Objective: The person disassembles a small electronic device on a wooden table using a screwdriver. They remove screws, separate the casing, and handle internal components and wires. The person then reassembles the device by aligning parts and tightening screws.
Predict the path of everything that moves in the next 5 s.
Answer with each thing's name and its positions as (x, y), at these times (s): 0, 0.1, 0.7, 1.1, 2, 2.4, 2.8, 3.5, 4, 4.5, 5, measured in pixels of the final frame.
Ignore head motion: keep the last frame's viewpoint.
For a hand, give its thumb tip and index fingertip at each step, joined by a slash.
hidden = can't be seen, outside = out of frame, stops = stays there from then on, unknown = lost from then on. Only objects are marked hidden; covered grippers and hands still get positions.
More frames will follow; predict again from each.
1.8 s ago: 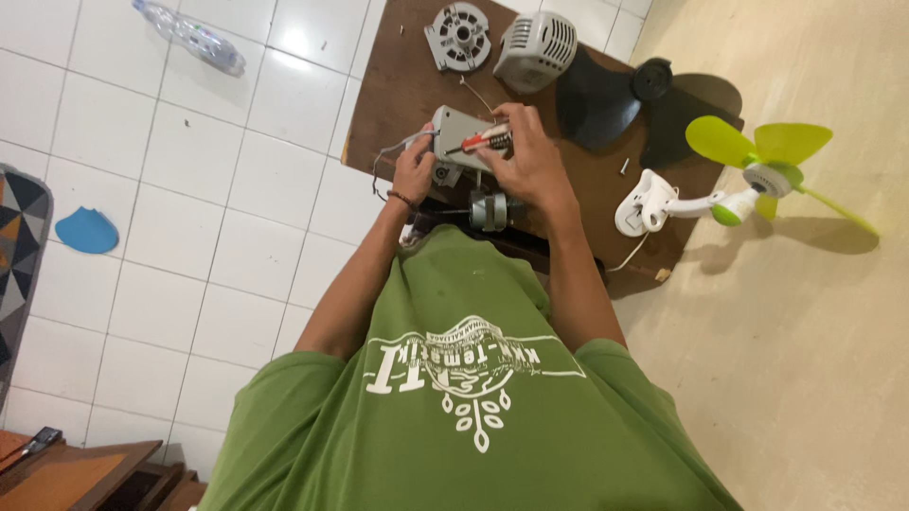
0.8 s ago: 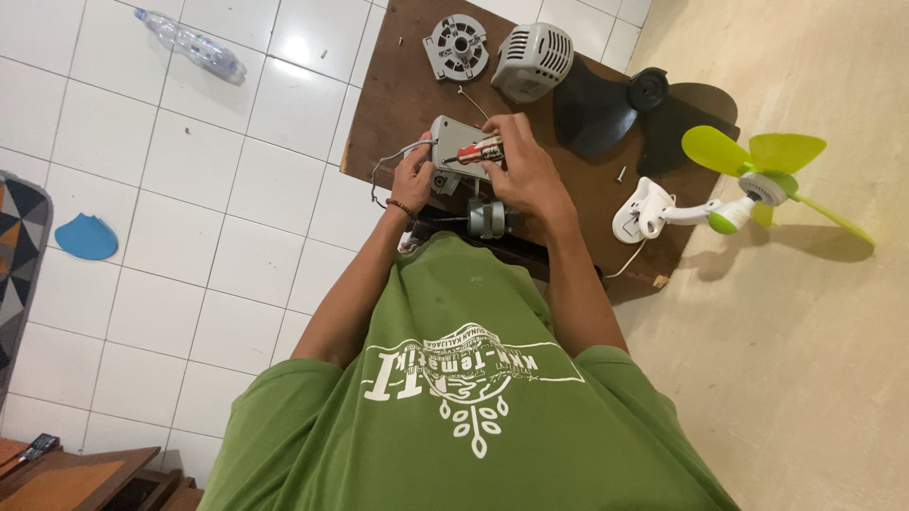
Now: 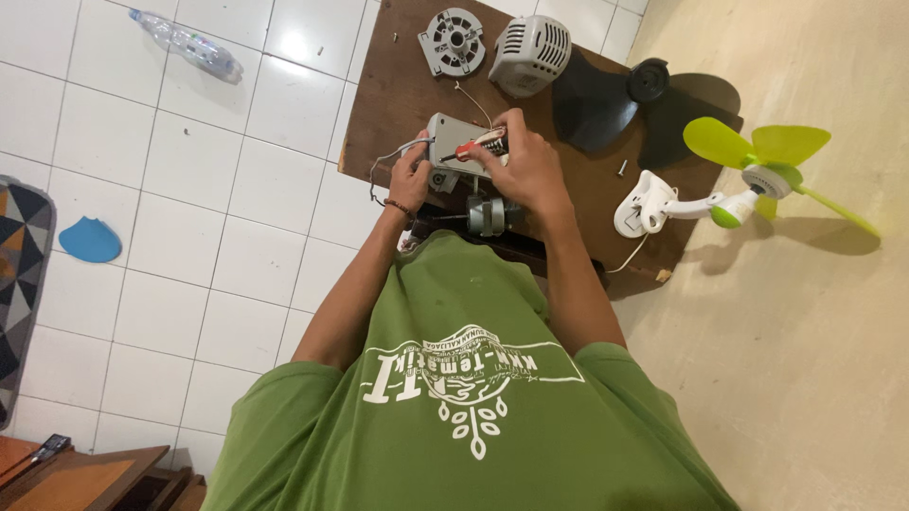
right hand: (473, 150)/(499, 124) (478, 155)/(499, 125) (481, 151)/(498, 120) (478, 149)/(495, 117) (490, 148)/(517, 137) (480, 153)/(510, 126) (477, 152)/(498, 125) (481, 154)/(503, 132) (487, 152)/(519, 143) (475, 153)/(505, 130) (473, 156)/(503, 142)

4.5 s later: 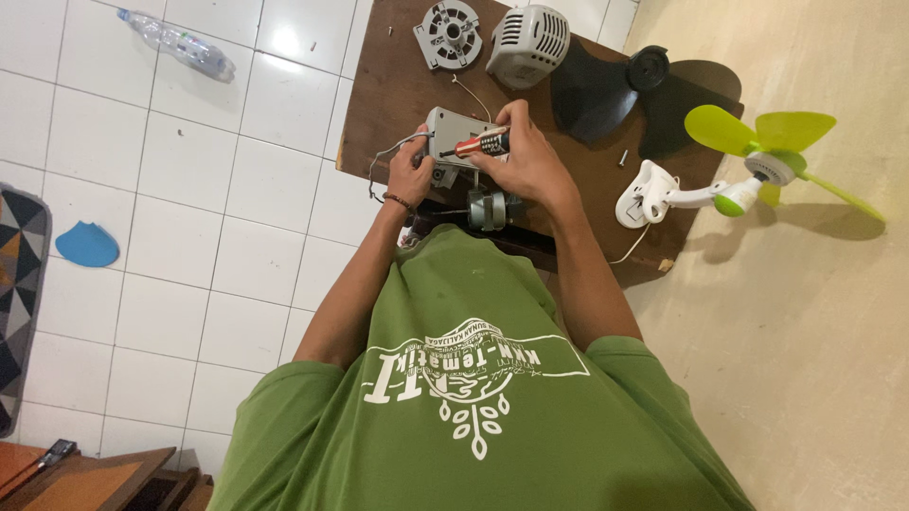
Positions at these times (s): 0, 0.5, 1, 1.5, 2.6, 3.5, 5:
right hand: (472, 149)/(502, 123) (471, 151)/(501, 135) (479, 141)/(507, 134) (469, 156)/(497, 126) (478, 163)/(494, 126) (464, 161)/(492, 142) (483, 169)/(493, 147)

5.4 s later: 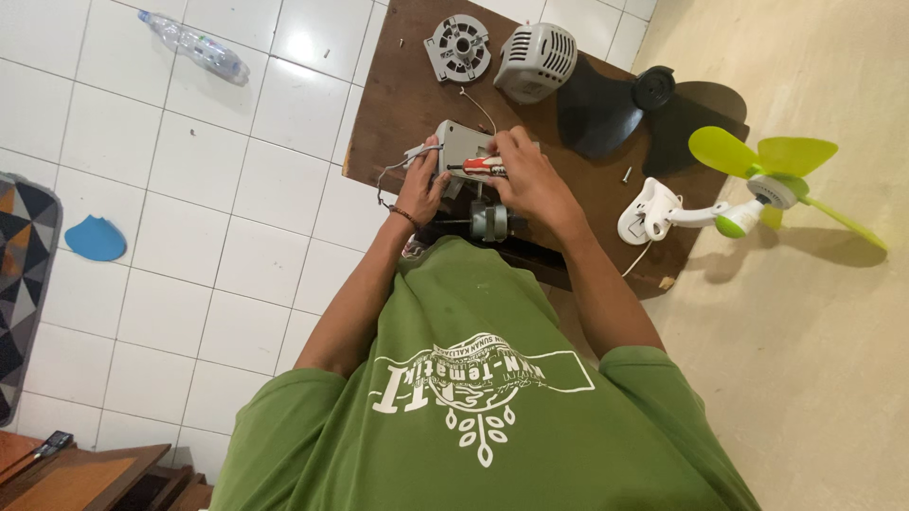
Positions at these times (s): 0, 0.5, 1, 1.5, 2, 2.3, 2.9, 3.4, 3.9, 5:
red, white and black screwdriver: (480, 166) (476, 162) (475, 163) (477, 161) (480, 162) (477, 160) (521, 183) (501, 201) (506, 216) (512, 219)
gray plastic fan base: (484, 152) (483, 150) (483, 152) (485, 149) (484, 146) (484, 149) (486, 154) (486, 166) (485, 169) (496, 181)
left hand: (447, 173)/(435, 138) (446, 171)/(434, 137) (446, 171)/(433, 137) (449, 173)/(436, 140) (448, 170)/(436, 135) (450, 171)/(438, 137) (449, 166)/(435, 136) (441, 175)/(422, 147) (444, 187)/(417, 171) (409, 97)/(403, 65)
right hand: (485, 182)/(492, 150) (475, 173)/(487, 137) (469, 161)/(492, 149) (475, 172)/(486, 154) (477, 175)/(492, 152) (474, 156)/(493, 154) (523, 189)/(520, 176) (500, 225)/(506, 215) (521, 235)/(520, 224) (512, 233)/(515, 221)

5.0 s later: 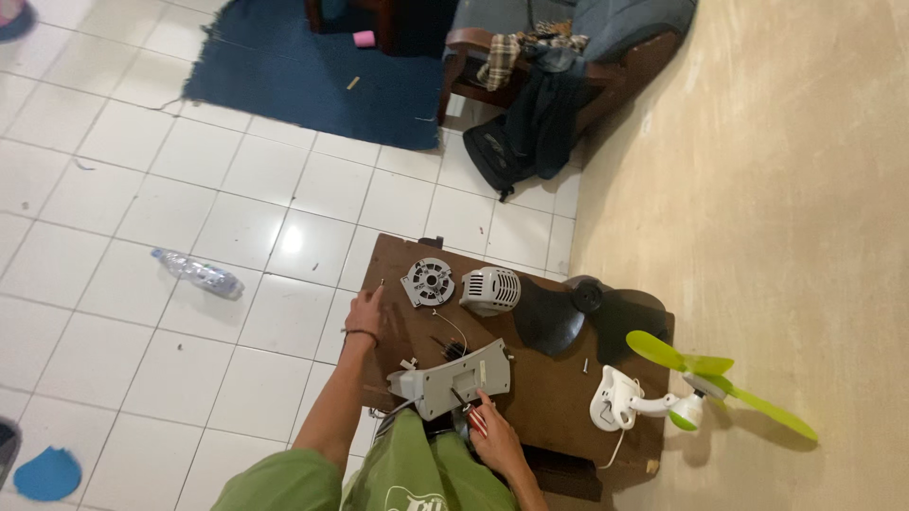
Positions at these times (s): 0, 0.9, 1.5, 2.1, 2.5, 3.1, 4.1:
gray plastic fan base: (457, 380) (460, 390) (460, 388) (459, 388) (455, 386) (438, 377) (438, 377)
small silver screw: (382, 282) (382, 282) hidden hidden (402, 358) (433, 373) (435, 376)
left hand: (383, 309)/(379, 286) (387, 314)/(393, 300) (391, 313)/(395, 305) (405, 339)/(409, 334) (409, 353)/(408, 348) (434, 375)/(431, 368) (434, 381)/(431, 374)
right hand: (474, 431)/(476, 418) (477, 426)/(483, 397) (476, 423)/(482, 394) (475, 419)/(482, 394) (474, 413)/(481, 396) (461, 426)/(461, 406) (468, 427)/(465, 401)

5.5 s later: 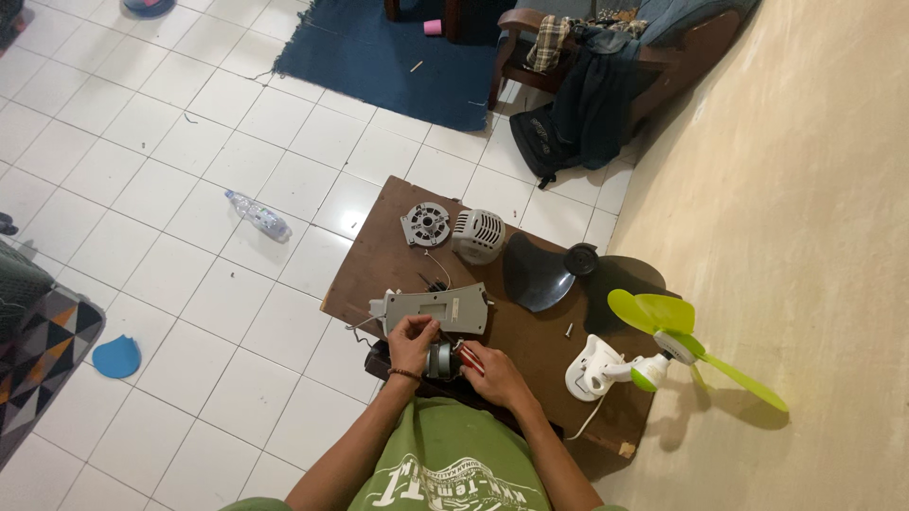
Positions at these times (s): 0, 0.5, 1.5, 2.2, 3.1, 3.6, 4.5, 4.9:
red, white and black screwdriver: (469, 358) (465, 356) (462, 359) (467, 360) (466, 348) (477, 343) (461, 330) (452, 332)
left hand: (435, 323)/(432, 320) (430, 323)/(426, 322) (431, 331)/(426, 329) (448, 332)/(452, 336) (460, 342)/(462, 333) (444, 347)/(443, 338) (418, 325)/(394, 299) (420, 327)/(396, 301)
right hand: (463, 371)/(462, 345) (460, 368)/(458, 347) (459, 371)/(451, 341) (462, 369)/(456, 324) (464, 356)/(456, 324) (470, 347)/(457, 316) (446, 324)/(426, 298) (432, 323)/(413, 300)

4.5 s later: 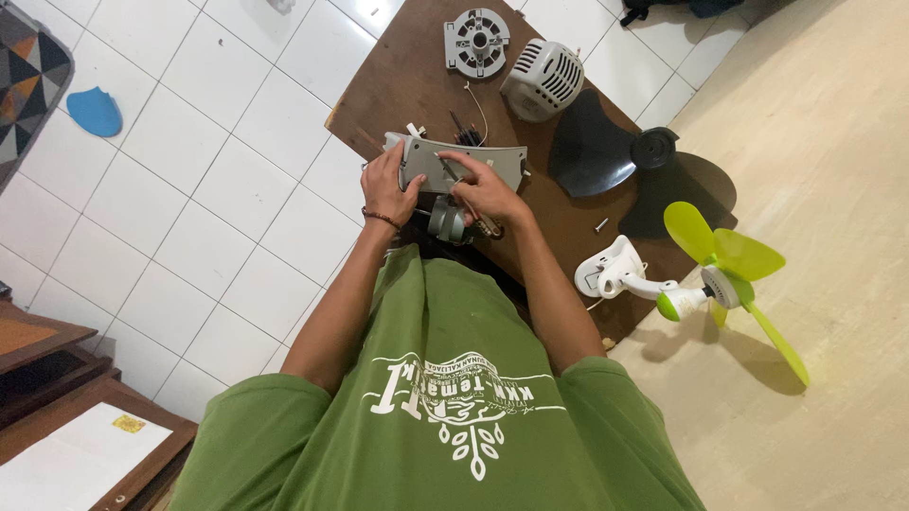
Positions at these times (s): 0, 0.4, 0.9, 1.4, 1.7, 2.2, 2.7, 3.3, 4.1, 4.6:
red, white and black screwdriver: (470, 206) (460, 205) (449, 177) (448, 174) (460, 186) (494, 234) (500, 248) (460, 199) (464, 249) (466, 280)
gray plastic fan base: (460, 168) (463, 169) (459, 174) (459, 176) (459, 174) (464, 180) (456, 129) (436, 101) (420, 100) (420, 100)
metal fan motor with shaft: (449, 220) (449, 220) (449, 220) (449, 220) (449, 220) (449, 220) (449, 220) (453, 232) (431, 236) (451, 223)
left hand: (422, 179)/(400, 141) (424, 182)/(402, 144) (426, 188)/(402, 150) (428, 190)/(404, 151) (427, 189)/(402, 152) (424, 202)/(404, 156) (394, 91)/(391, 89) (388, 158)/(387, 136) (420, 188)/(418, 186) (421, 159)/(421, 158)
right hand: (455, 194)/(439, 153) (439, 189)/(423, 153) (444, 181)/(427, 153) (437, 170)/(420, 146) (442, 178)/(422, 146) (479, 222)/(477, 183) (485, 238)/(488, 208) (455, 200)/(466, 180) (439, 219)/(449, 196) (458, 279)/(467, 264)

